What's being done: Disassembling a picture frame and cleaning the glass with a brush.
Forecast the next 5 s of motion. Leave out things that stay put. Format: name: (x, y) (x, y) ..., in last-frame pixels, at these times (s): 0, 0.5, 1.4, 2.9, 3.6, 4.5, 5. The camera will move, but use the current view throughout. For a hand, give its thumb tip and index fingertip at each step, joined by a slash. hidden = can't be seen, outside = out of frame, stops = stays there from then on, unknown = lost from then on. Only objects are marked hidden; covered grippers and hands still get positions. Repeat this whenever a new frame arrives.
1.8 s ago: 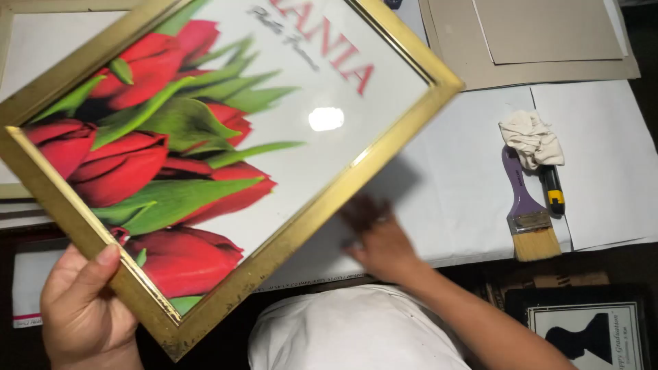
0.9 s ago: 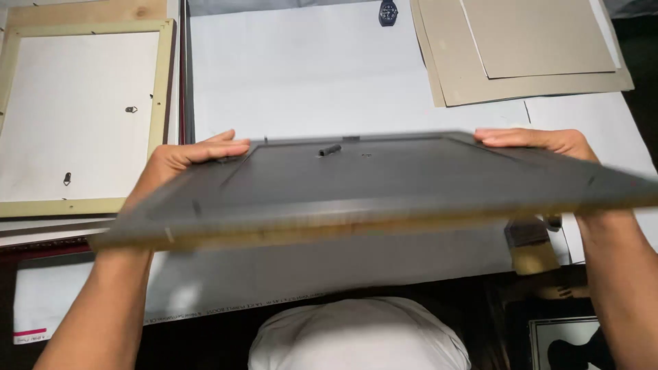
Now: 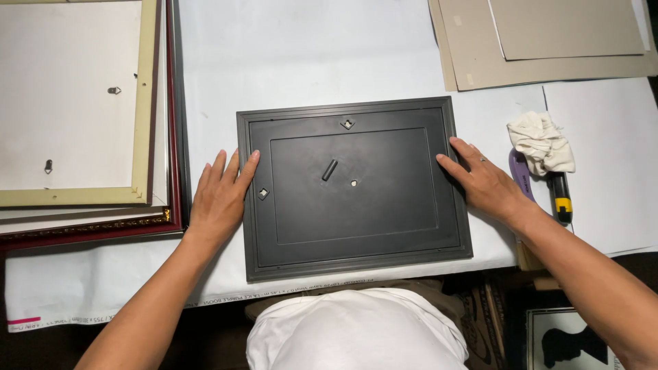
gold picture frame with black back: (353, 186) (352, 187) (350, 170) (352, 185) stops
black and yellow utility knife: (559, 195) (559, 195) (559, 195) (559, 195) (573, 187) (268, 148) (415, 79)
purple-handled paintbrush: (523, 185) (523, 185) (523, 185) (535, 198) (532, 224) stops
left hand: (231, 183)/(256, 151) (244, 178)/(240, 152) (340, 257)/(344, 216) (259, 181)/(233, 148) (264, 176)/(236, 146) (244, 167)/(239, 140) (243, 168)/(238, 141)
right hand: (465, 171)/(437, 153) (443, 163)/(447, 134) (340, 259)/(335, 236) (525, 215)/(543, 203) (560, 200)/(586, 204) (278, 165)/(274, 136) (417, 119)/(431, 98)

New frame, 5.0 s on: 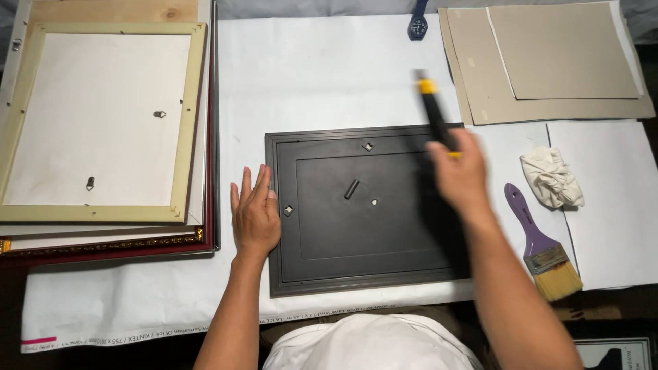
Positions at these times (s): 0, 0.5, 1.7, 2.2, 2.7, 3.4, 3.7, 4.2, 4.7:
black and yellow utility knife: (436, 116) (526, 141) (297, 165) (304, 252) (314, 286) (306, 161) (342, 158) (392, 155) (464, 164)
crumpled white cloth: (551, 177) (503, 165) (483, 169) stops
right hand: (433, 151)/(445, 134) (519, 170)/(518, 165) (306, 181)/(302, 159) (317, 271)/(308, 245) (335, 303)/(315, 275) (329, 182)/(301, 170) (367, 178)/(336, 167) (421, 179)/(391, 164) (493, 192)/(468, 168)

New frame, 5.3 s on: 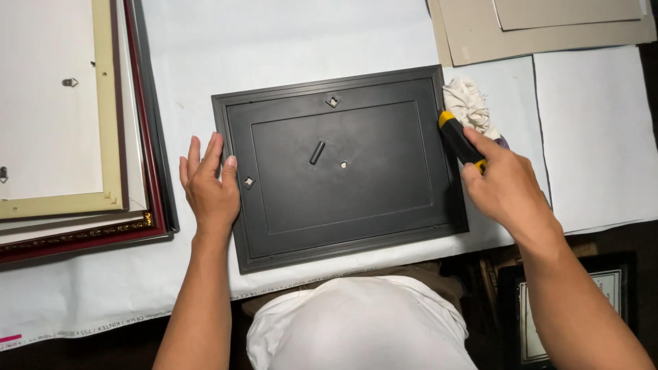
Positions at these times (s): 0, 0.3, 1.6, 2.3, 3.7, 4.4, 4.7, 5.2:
black and yellow utility knife: (461, 142) (469, 182) (289, 245) (348, 243) (452, 136) (460, 152) (477, 219) (432, 204)
left hand: (229, 160)/(221, 137) (230, 160)/(222, 137) (227, 165)/(220, 146) (231, 167)/(221, 149) (230, 172)/(223, 151) (235, 174)/(222, 152) (234, 174)/(221, 153) (223, 175)/(220, 154)
right hand: (478, 174)/(470, 135) (487, 212)/(479, 174) (328, 252)/(289, 239) (383, 245)/(346, 243) (464, 162)/(461, 127) (476, 177)/(467, 146) (499, 246)/(481, 211) (448, 236)/(434, 195)

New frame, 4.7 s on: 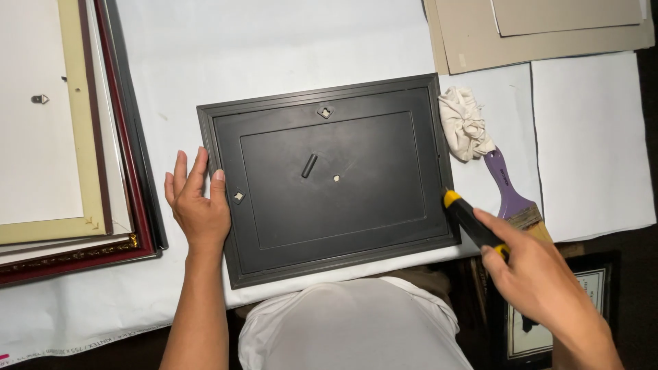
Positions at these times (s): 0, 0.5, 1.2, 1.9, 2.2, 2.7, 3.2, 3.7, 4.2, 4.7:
black and yellow utility knife: (475, 224) (430, 213) (225, 144) (251, 287) (273, 282) (358, 259) (479, 244) (331, 164) (240, 133) (307, 122)
left hand: (219, 174)/(204, 151) (208, 176)/(203, 153) (204, 176)/(193, 160) (207, 174)/(199, 160) (208, 173)/(199, 161) (209, 172)/(201, 158) stops
right hand: (496, 254)/(479, 214) (445, 247)/(433, 202) (237, 167)/(228, 138) (274, 314)/(253, 281) (305, 296)/(275, 273) (399, 262)/(362, 252) (542, 258)/(495, 242) (357, 192)/(336, 159) (272, 143)/(239, 136) (337, 133)/(309, 128)

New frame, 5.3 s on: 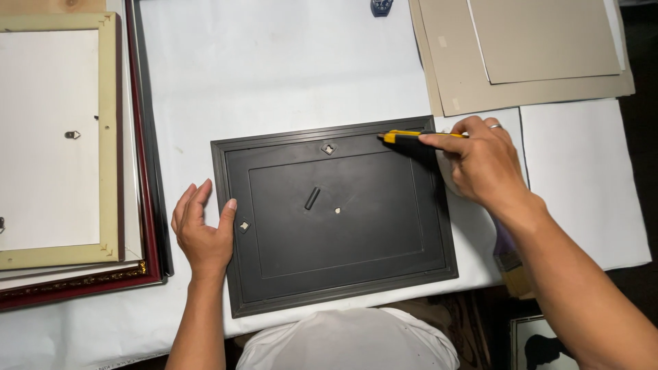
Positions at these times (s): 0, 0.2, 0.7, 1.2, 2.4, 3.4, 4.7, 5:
black and yellow utility knife: (417, 138) (453, 135) (448, 173) (459, 240) (245, 177) (279, 295) (306, 292) (264, 295)
left hand: (234, 202)/(209, 185) (229, 204)/(209, 184) (232, 201)/(209, 184) (227, 201)/(208, 182) (202, 209)/(198, 189) (217, 201)/(199, 183) stops
right hand: (449, 151)/(427, 143) (490, 150)/(465, 136) (461, 199)/(458, 173) (475, 268)/(475, 239) (259, 193)/(252, 167) (315, 311)/(280, 294) (346, 300)/(310, 297) (300, 295)/(271, 299)

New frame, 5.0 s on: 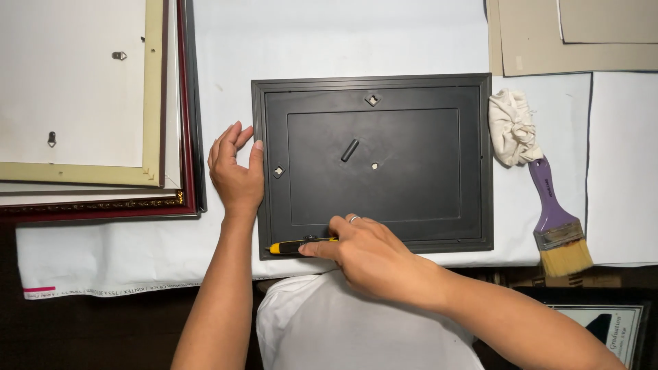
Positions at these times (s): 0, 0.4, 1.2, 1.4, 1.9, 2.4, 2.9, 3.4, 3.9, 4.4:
black and yellow utility knife: (302, 247) (379, 248) (451, 179) (338, 115) (397, 98) (531, 93) (598, 129) (597, 145) stops
purple-handled paintbrush: (555, 218) (555, 218) (555, 218) (555, 218) (555, 218) (555, 218) (555, 218) (558, 156) (568, 166) (568, 166)
crumpled white cloth: (513, 127) (513, 127) (513, 127) (513, 127) (513, 127) (513, 127) (513, 127) (513, 127) (522, 111) (468, 92)
right hand: (337, 253)/(308, 252) (423, 262)/(382, 248) (488, 198)/(451, 184) (373, 128)/(343, 128) (436, 102)/(403, 105) (591, 103)/(552, 97) (606, 163)/(595, 144) (545, 173)/(565, 153) (513, 128)/(521, 109) (476, 111)/(464, 94)

